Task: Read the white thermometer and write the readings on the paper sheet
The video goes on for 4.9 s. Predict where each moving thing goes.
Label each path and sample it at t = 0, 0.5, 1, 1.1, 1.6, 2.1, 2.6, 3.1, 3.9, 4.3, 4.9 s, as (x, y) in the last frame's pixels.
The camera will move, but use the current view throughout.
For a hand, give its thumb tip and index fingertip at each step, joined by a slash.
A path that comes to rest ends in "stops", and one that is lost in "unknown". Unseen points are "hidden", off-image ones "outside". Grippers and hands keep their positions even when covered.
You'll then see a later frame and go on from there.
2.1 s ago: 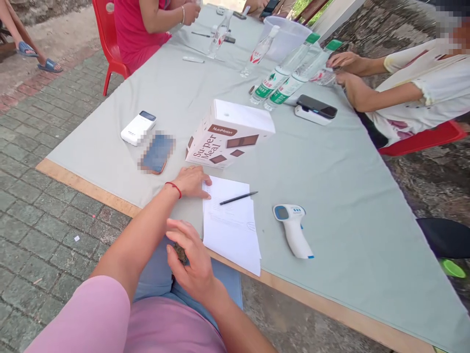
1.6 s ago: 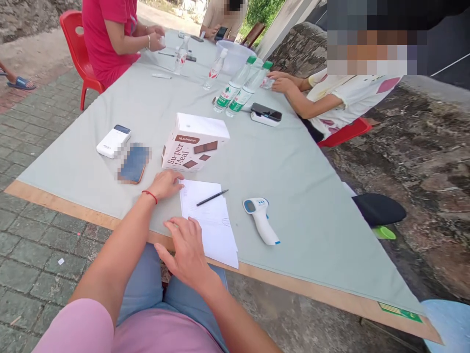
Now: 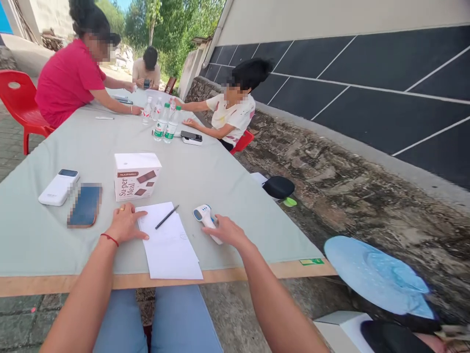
white and blue infrared thermometer: (208, 221) (204, 209) (176, 222) (185, 224) (164, 245) (155, 240) (154, 239) (155, 238) (221, 240) (202, 216) (201, 223)
white and brown Super Meal box: (137, 176) (137, 176) (137, 175) (136, 179) (137, 224) (137, 226) (136, 226) (136, 225) (148, 170) (155, 176) (156, 179)
left hand: (148, 238)/(147, 214) (140, 212)/(134, 209) (133, 191)/(117, 178) (131, 196)/(116, 185) (129, 238)/(123, 223) (130, 240)/(122, 222) (130, 240)/(123, 222) (130, 239)/(122, 224) (141, 186)/(130, 172) (145, 189)/(136, 176) (147, 240)/(144, 218)
right hand: (204, 228)/(213, 220) (197, 214)/(197, 213) (166, 227)/(165, 232) (172, 231)/(170, 238) (152, 249)/(154, 259) (145, 242)/(146, 251) (143, 243)/(143, 247) (145, 244)/(145, 251) (210, 256)/(198, 262) (197, 228)/(194, 216) (182, 212)/(174, 210)

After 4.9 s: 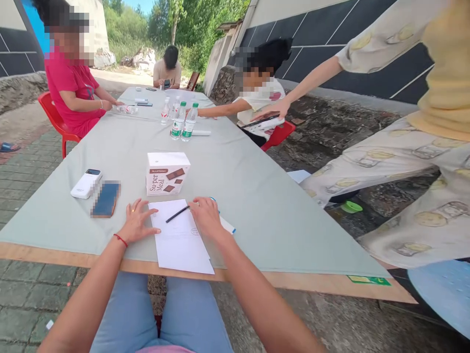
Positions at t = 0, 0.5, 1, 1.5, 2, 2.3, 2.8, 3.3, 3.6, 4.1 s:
black pen: (178, 213) (209, 194) (178, 216) (177, 217) (178, 217) stops
right hand: (196, 210)/(188, 207) (195, 201)/(195, 202) (163, 219)/(163, 219) (162, 221)/(162, 222) (162, 221)/(162, 222) stops

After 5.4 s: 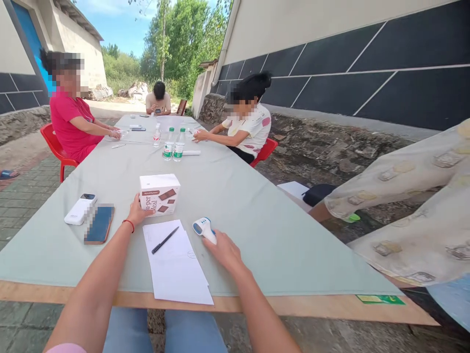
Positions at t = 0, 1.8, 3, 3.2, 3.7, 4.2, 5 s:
white and blue infrared thermometer: (206, 231) hidden (215, 241) (214, 236) (205, 246) (207, 244) (206, 234)
white and brown Super Meal box: (159, 194) (139, 222) (156, 193) (158, 189) stops
left hand: (157, 210)/(147, 195) (138, 233)/(133, 222) unknown

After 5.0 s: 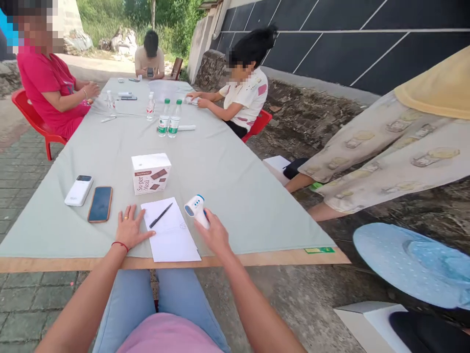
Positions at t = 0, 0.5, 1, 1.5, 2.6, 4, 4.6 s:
white and blue infrared thermometer: (198, 210) (205, 216) stops
black pen: (161, 216) (164, 222) (194, 209) (175, 223) stops
left hand: (154, 232)/(145, 211) (158, 238)/(150, 216) (161, 240)/(152, 217) (158, 233)/(153, 217) (155, 231)/(153, 217) stops
right hand: (196, 222)/(201, 211) (178, 216)/(173, 212) (176, 213)/(175, 213) (160, 227)/(161, 228) stops

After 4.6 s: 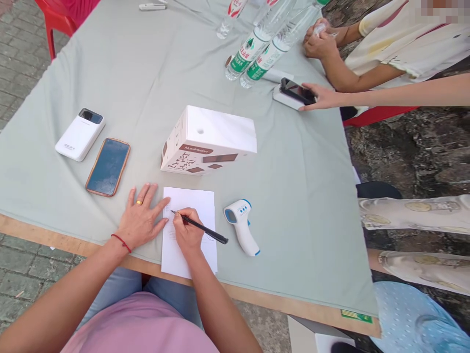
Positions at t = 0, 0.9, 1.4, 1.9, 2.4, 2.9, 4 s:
white and blue infrared thermometer: (242, 225) (242, 225) (229, 216) (240, 230) (316, 267) (295, 251) (272, 241)
white and brown Super Meal box: (209, 140) (209, 140) (209, 140) (202, 141) (261, 204) (248, 215) (249, 222)
black pen: (200, 227) (173, 221) stops
left hand: (166, 218)/(169, 199) (161, 213)/(164, 195) (156, 205)/(155, 189) (180, 155)/(169, 131) (211, 186)/(194, 166) (209, 197)/(197, 185) (208, 209)/(200, 190)
right hand: (178, 216)/(176, 219) (213, 206)/(209, 190) (221, 221)/(222, 214) (221, 225)/(213, 230) (286, 254)/(248, 232) (256, 232)/(239, 239) (243, 228)/(229, 228)

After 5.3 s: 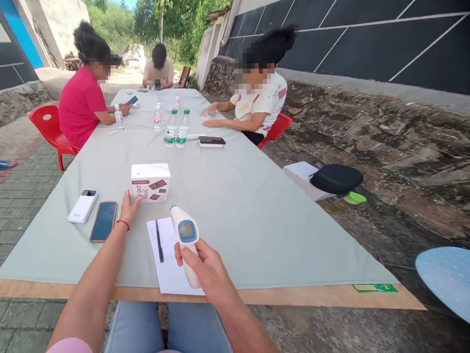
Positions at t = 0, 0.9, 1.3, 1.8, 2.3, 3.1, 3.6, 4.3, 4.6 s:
white and blue infrared thermometer: (187, 238) (207, 233) stops
black pen: (159, 240) (161, 245) (169, 241) (176, 243) (172, 244) stops
right hand: (181, 245)/(176, 251) (163, 240)/(163, 234) (175, 242)/(174, 233) (168, 245)/(168, 244) (164, 247)/(164, 248) stops

